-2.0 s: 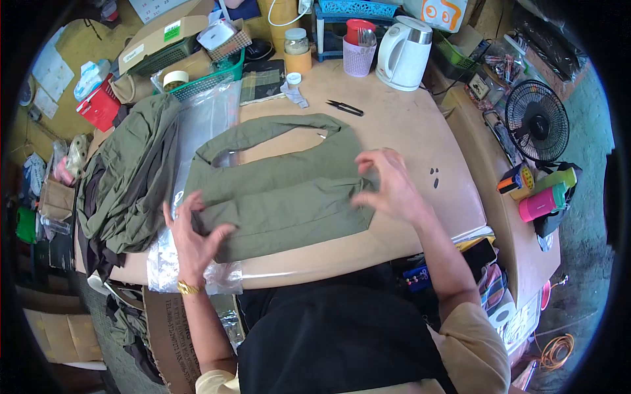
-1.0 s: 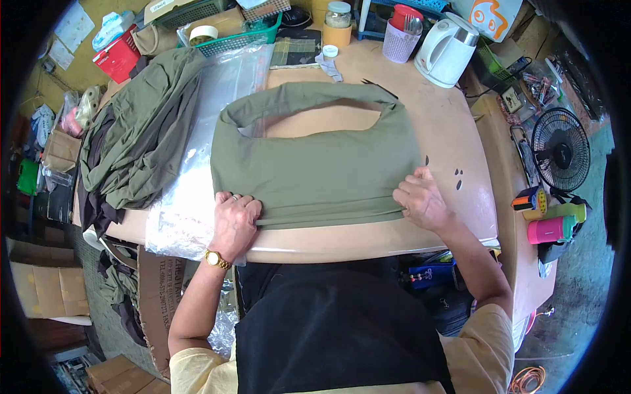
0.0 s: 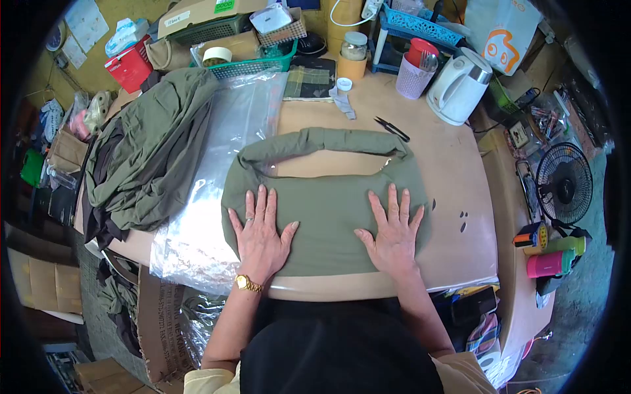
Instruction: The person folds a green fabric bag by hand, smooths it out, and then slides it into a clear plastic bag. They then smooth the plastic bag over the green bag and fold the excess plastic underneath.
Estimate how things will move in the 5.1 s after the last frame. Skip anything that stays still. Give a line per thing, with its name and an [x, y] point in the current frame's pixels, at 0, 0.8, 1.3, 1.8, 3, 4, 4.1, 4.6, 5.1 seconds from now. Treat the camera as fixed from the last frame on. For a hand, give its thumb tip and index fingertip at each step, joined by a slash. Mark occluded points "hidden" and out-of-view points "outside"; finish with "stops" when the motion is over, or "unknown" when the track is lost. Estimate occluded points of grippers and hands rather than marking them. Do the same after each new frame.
olive green fabric shoulder bag: [325, 215] [332, 217] [329, 216] [327, 217] [330, 216] [341, 213] [341, 212] [348, 203] [348, 203]
left hand: [293, 222]/[271, 188] [267, 171]/[250, 140] [237, 168]/[237, 157] [233, 169]/[237, 158] [349, 237]/[336, 193] unknown
right hand: [358, 228]/[374, 190] [399, 161]/[416, 145] [410, 173]/[409, 161] [412, 166]/[409, 162] [382, 177]/[390, 145] [380, 233]/[388, 197] [382, 231]/[391, 196] [232, 262]/[227, 219] [156, 231]/[159, 228]

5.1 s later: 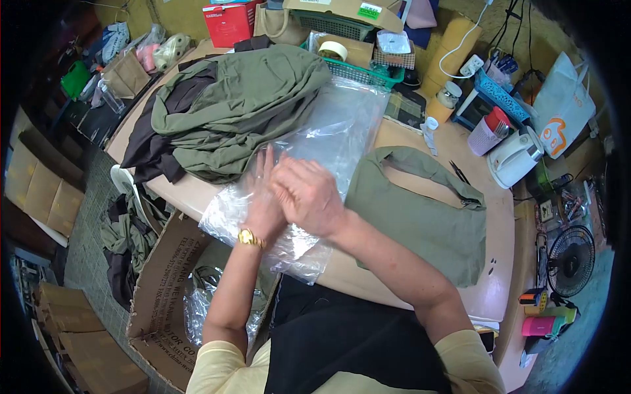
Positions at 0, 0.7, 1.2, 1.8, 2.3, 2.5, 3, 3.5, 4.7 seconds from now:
clear plastic bag: hidden hidden [285, 175] [285, 183] [125, 278] [93, 307] [314, 285] [433, 277] [403, 265]
left hand: [284, 180]/[285, 152] [268, 189]/[271, 164] [251, 215]/[248, 189] [241, 234]/[243, 242] [72, 372]/[69, 366] [72, 368]/[66, 356] [400, 274]/[399, 246] [407, 247]/[403, 241] [382, 213]/[375, 230]
right hand: [273, 183]/[280, 181] [283, 192]/[282, 155] [273, 201]/[272, 168] [259, 212]/[255, 192] [270, 211]/[269, 180] [242, 231]/[246, 210] [391, 241]/[396, 232] [437, 241]/[454, 221] [399, 234]/[400, 232]

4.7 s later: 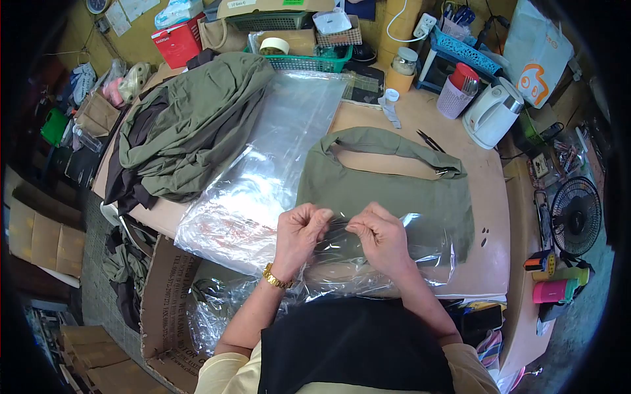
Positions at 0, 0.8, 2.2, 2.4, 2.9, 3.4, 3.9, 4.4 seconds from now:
clear plastic bag: [360, 256] [372, 259] [323, 261] [325, 263] [343, 255] [385, 251] [349, 237] [326, 241]
left hand: [326, 204]/[324, 223] [332, 213]/[338, 237] [259, 157]/[277, 175] [233, 140]/[250, 156] [253, 179]/[262, 185] [276, 207]/[289, 211] [276, 193]/[284, 189] [235, 172]/[255, 175]
right hand: [349, 223]/[351, 220] [332, 229]/[351, 238] [411, 311]/[405, 293] [435, 312]/[429, 295] [449, 262]/[447, 258] [491, 227]/[479, 233] [461, 232]/[443, 241] [437, 247]/[420, 261]

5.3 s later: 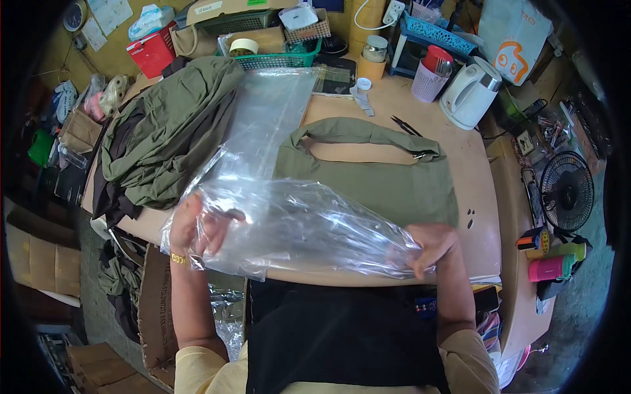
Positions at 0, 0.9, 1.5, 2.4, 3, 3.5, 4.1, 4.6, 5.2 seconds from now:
olive green fabric shoulder bag: [369, 191] [366, 200] [360, 185] [457, 167] [386, 188] [376, 181] [360, 159] [329, 196] [334, 206]
clear plastic bag: [301, 227] [318, 132] [266, 151] [278, 162] [400, 140] [371, 130] [343, 154] [315, 201] [325, 195]
left hand: [180, 197]/[214, 197] [342, 212]/[316, 169] [215, 205]/[179, 170] [234, 199]/[227, 135] [346, 190]/[425, 172] [332, 185]/[398, 139] [323, 228]/[362, 169] [374, 158]/[382, 124] [380, 123]/[370, 119]
right hand: [406, 250]/[402, 241] [417, 263]/[404, 242] [391, 164]/[378, 152] [485, 184]/[489, 141] [374, 170]/[363, 134] [362, 129]/[352, 107] [341, 204]/[330, 179] [296, 180]/[293, 140] [298, 185]/[303, 144]

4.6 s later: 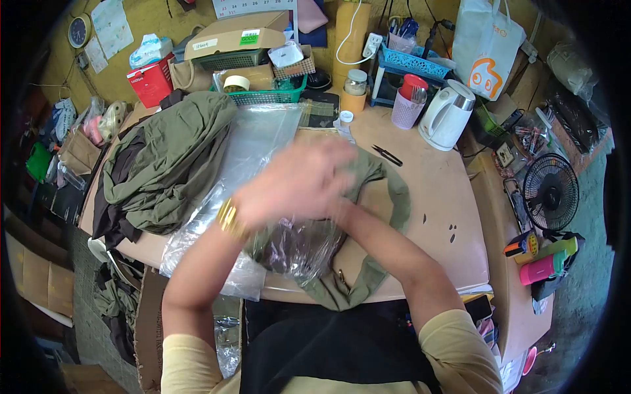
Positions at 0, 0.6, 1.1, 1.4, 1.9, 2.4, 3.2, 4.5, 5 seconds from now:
olive green fabric shoulder bag: [315, 222] [322, 231] [326, 221] [359, 216] [368, 192] [362, 190] [352, 207] [329, 211] [325, 211]
clear plastic bag: [301, 222] [313, 221] [360, 226] [377, 219] [368, 197] [364, 200] [368, 223] [373, 216] [368, 219]
left hand: [348, 183]/[355, 154] [360, 153]/[351, 150] [470, 308]/[488, 287] [346, 311]/[364, 252] [342, 278]/[343, 268] [317, 244]/[313, 230] [288, 247]/[286, 236] [279, 242]/[253, 212] [257, 235]/[242, 211]
right hand: [286, 207]/[282, 172] [288, 213]/[291, 175] [308, 189]/[318, 163] [349, 176]/[359, 154] [315, 208]/[313, 177] [299, 205]/[294, 181] [301, 249]/[285, 218] [317, 173]/[328, 146] [357, 246]/[343, 229]

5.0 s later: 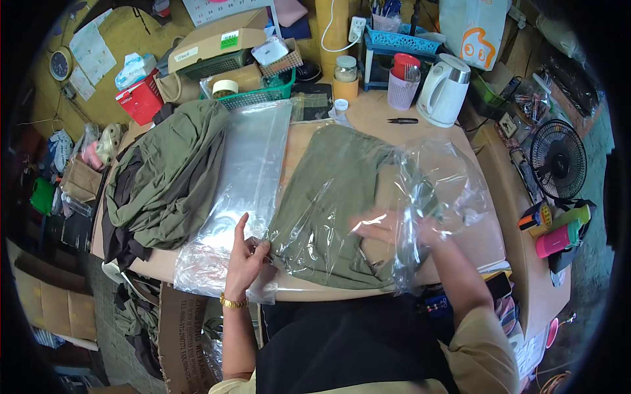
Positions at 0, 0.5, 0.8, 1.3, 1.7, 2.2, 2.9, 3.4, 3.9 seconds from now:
olive green fabric shoulder bag: [330, 205] [314, 181] [258, 192] [283, 213] [282, 211] [284, 209] [280, 207] [285, 209] hidden
clear plastic bag: [375, 209] [353, 160] [332, 176] [341, 217] [345, 210] [340, 206] [328, 205] [334, 209] [345, 209]
left hand: [264, 239]/[246, 216] [232, 177]/[222, 165] [217, 246]/[206, 238] [288, 216]/[269, 187] [290, 217]/[269, 193] unknown
right hand: [367, 238]/[350, 222] [429, 118]/[419, 127] [464, 178]/[461, 183] [431, 158]/[430, 159] [421, 174]/[410, 172] [380, 169]/[366, 166] [392, 138]/[370, 142] [437, 250]/[429, 240] [436, 144]/[434, 139]

